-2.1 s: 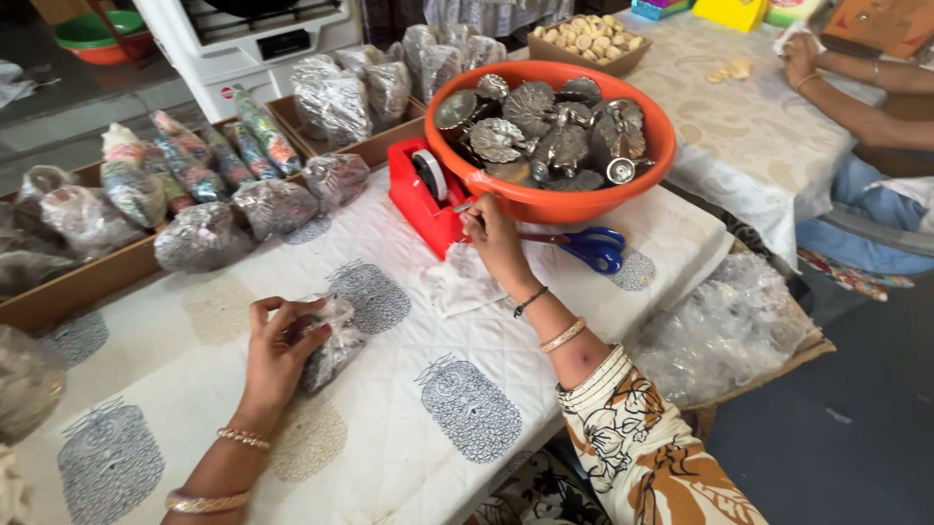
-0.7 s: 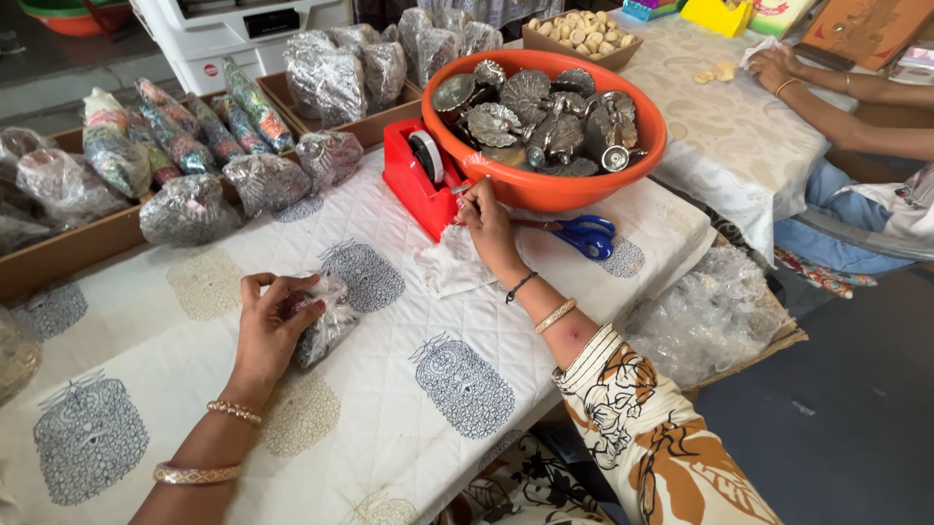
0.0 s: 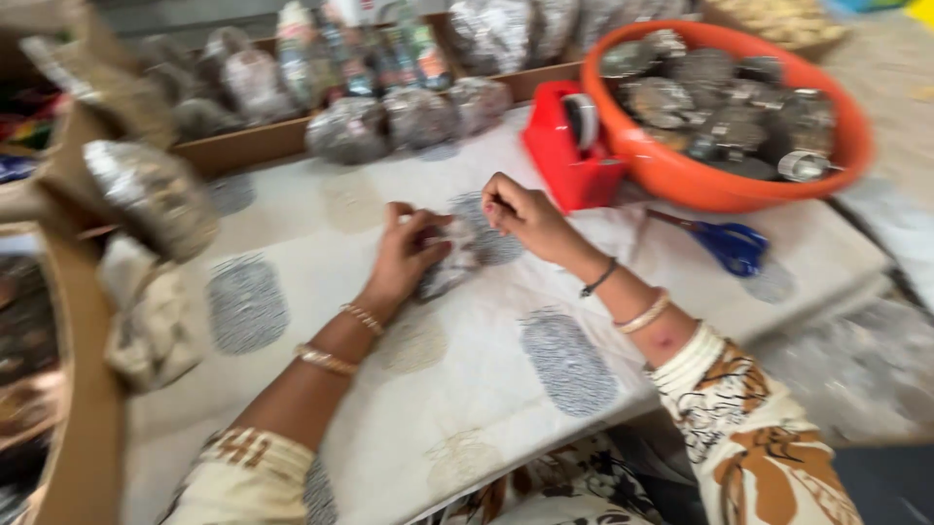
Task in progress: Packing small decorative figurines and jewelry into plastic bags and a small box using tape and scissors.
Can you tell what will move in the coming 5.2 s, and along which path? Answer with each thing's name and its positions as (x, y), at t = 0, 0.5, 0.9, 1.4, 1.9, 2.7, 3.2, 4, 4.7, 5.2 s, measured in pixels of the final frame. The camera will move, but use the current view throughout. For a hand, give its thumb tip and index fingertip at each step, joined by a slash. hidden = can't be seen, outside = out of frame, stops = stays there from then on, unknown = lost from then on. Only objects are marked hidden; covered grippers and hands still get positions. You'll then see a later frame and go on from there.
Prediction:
plastic-wrapped painted figurine: (450, 258) (447, 259) (448, 260) (448, 260) (448, 259) (448, 253) (451, 259) (439, 221) (418, 201) (369, 171)
strip of clear tape: (486, 213) (441, 230) (444, 233) (443, 234) hidden hidden hidden hidden hidden hidden
left hand: (448, 247)/(446, 223) (450, 246)/(441, 221) (450, 250)/(444, 220) (456, 249)/(449, 216) (450, 245)/(451, 216) (444, 243)/(450, 211) (442, 242)/(453, 217) (409, 214)/(421, 215) (413, 220)/(403, 201) (368, 189)/(352, 174)
right hand: (487, 208)/(494, 209) (444, 229)/(450, 222) (444, 237)/(451, 234) (447, 239)/(451, 235) (445, 243)/(462, 202) (548, 137)/(557, 132) (616, 125)/(625, 123) (458, 244)/(447, 214) (470, 200)/(467, 207) (472, 234)/(469, 239)

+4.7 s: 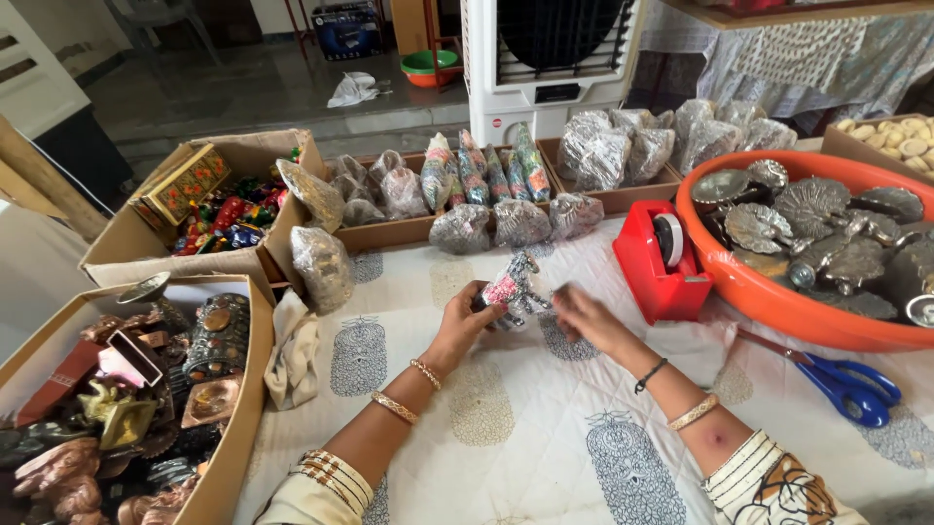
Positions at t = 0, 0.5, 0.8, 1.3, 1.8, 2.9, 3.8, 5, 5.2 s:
plastic-wrapped painted figurine: (512, 292) (465, 266) (458, 205) (479, 141) (492, 162) (465, 175) (460, 172) (459, 129) (457, 131)
left hand: (505, 307)/(499, 290) (471, 276)/(460, 262) (470, 215)/(450, 204) (498, 143)/(480, 121) (513, 165)/(496, 129) (486, 180)/(472, 146) (483, 179)/(466, 148) (480, 133)/(466, 111) (481, 135)/(466, 115)
right hand: (561, 296)/(557, 302) (559, 328)/(556, 332) (557, 333)/(557, 334) (561, 332)/(562, 334) (564, 331)/(564, 332) (563, 330)/(565, 331) (563, 328)/(566, 330) (567, 321)/(571, 323) (568, 319)/(572, 321)

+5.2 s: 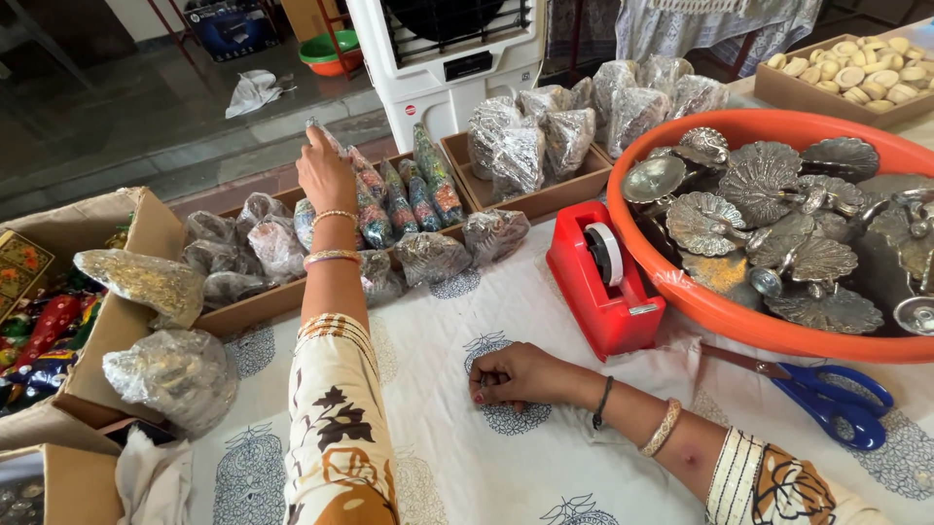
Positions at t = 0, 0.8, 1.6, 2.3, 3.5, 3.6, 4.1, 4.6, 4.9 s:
left hand: (346, 158)/(317, 138) (341, 158)/(319, 131) (296, 131)/(291, 132) (419, 371)/(411, 364) outside outside (62, 368)/(78, 348) outside outside
right hand: (476, 401)/(483, 399) (477, 401)/(485, 400) (479, 400)/(486, 399) (480, 401)/(485, 399) (495, 471)/(479, 435) (490, 475)/(473, 435) (478, 475)/(466, 439) stops

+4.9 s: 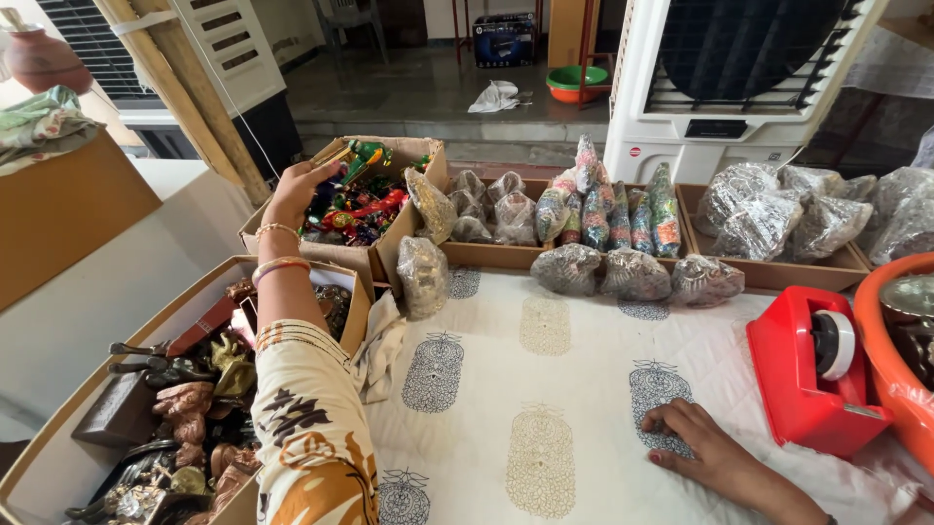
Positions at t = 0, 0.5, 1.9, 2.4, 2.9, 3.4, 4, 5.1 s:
dark blue elephant figurine: hidden (304, 172) (545, 364) (545, 364) (558, 355) (567, 355) (572, 361) (564, 366)
clear plastic sheet: hidden hidden hidden hidden hidden outside outside (633, 363)
left hand: (340, 166)/(332, 181) (307, 164)/(301, 194) (554, 340)/(570, 327) (593, 380)/(604, 353) (600, 374)/(597, 356) (604, 376)/(601, 360) (605, 372)/(605, 337) (610, 340)/(619, 328)
right hand: (648, 455)/(645, 428) (652, 459)/(647, 431) (649, 464)/(644, 433) (692, 474)/(685, 436) outside outside outside (681, 384)/(689, 374)

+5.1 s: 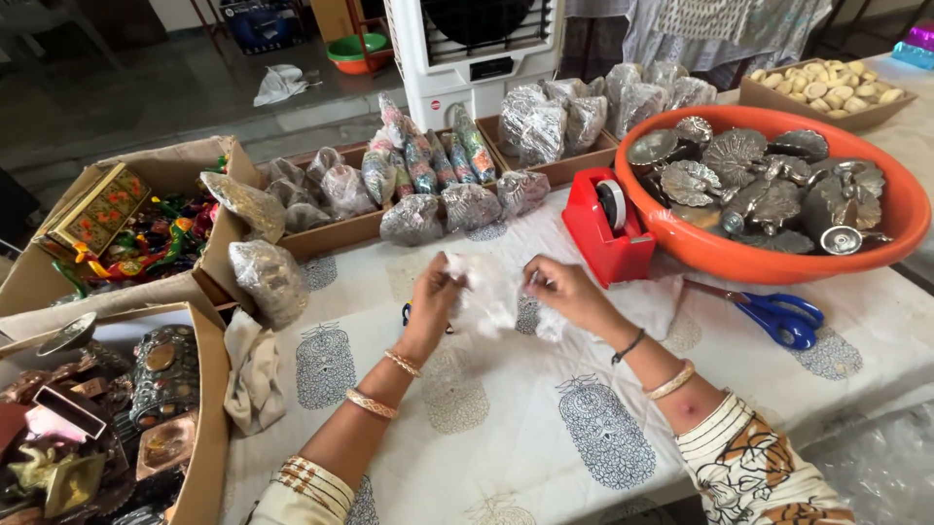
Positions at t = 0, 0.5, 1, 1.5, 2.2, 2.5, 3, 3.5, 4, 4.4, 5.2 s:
clear plastic sheet: (485, 292) (466, 292) (486, 291) (491, 284) (480, 267) (514, 285) (511, 284) (473, 315) (470, 303) (475, 297) (506, 332)
small clear plastic scrap: (552, 321) (710, 363) hidden hidden hidden hidden hidden hidden hidden hidden hidden
left hand: (461, 281)/(464, 268) (454, 273)/(451, 259) (473, 283)/(472, 261) (469, 288)/(469, 252) (423, 275)/(419, 248) (391, 250)/(390, 239) (468, 306)/(480, 296) (460, 294)/(462, 281) (412, 283)/(422, 273) (407, 279)/(416, 271) (481, 301)/(487, 290)
right hand: (523, 291)/(526, 281) (733, 345)/(736, 340) (794, 500)/(803, 501) (655, 349)/(665, 336) (542, 239)/(535, 231) (551, 234)/(544, 226) (536, 248)/(538, 241) (496, 297)/(495, 277) (520, 328)/(526, 312) (538, 314)/(547, 298) (489, 310)/(495, 289)

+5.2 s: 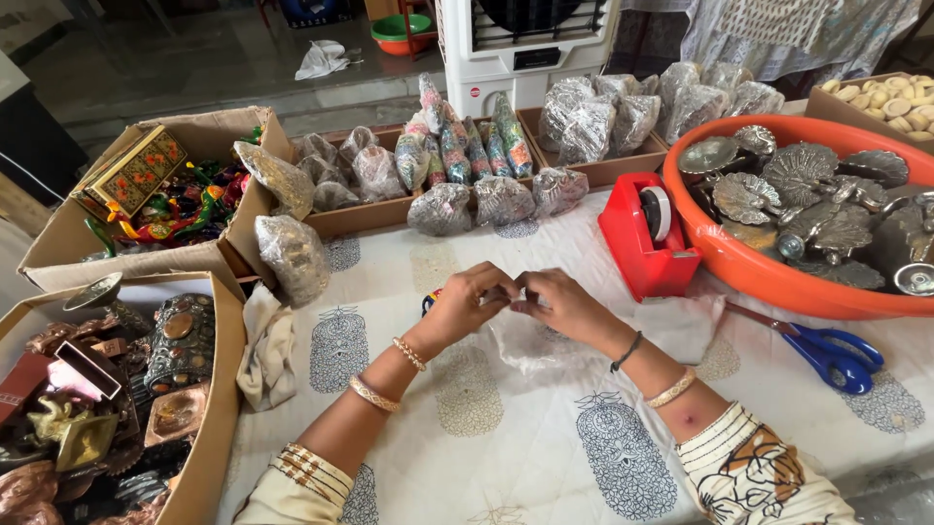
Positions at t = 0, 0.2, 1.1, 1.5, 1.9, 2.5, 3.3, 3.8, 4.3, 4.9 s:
clear plastic sheet: (528, 335) (530, 323) (530, 322) (535, 312) (552, 296) (549, 295) (519, 299) (526, 300) (505, 307) (533, 302)
left hand: (505, 300)/(512, 290) (495, 292)/(504, 280) (503, 288)/(505, 272) (495, 279)/(496, 271) (508, 319)/(524, 310) (501, 297)/(497, 292) (462, 267)/(461, 262) (477, 260)/(469, 250) (468, 272)/(473, 240) (512, 318)/(507, 300)
right hand: (513, 311)/(520, 289) (514, 297)/(524, 290) (524, 283)/(528, 286) (526, 276)/(532, 279) (551, 256)/(557, 263) (590, 226)/(594, 228) (574, 246)/(575, 242) (579, 234)/(577, 243) (523, 365)/(524, 338) (559, 326)/(564, 286)

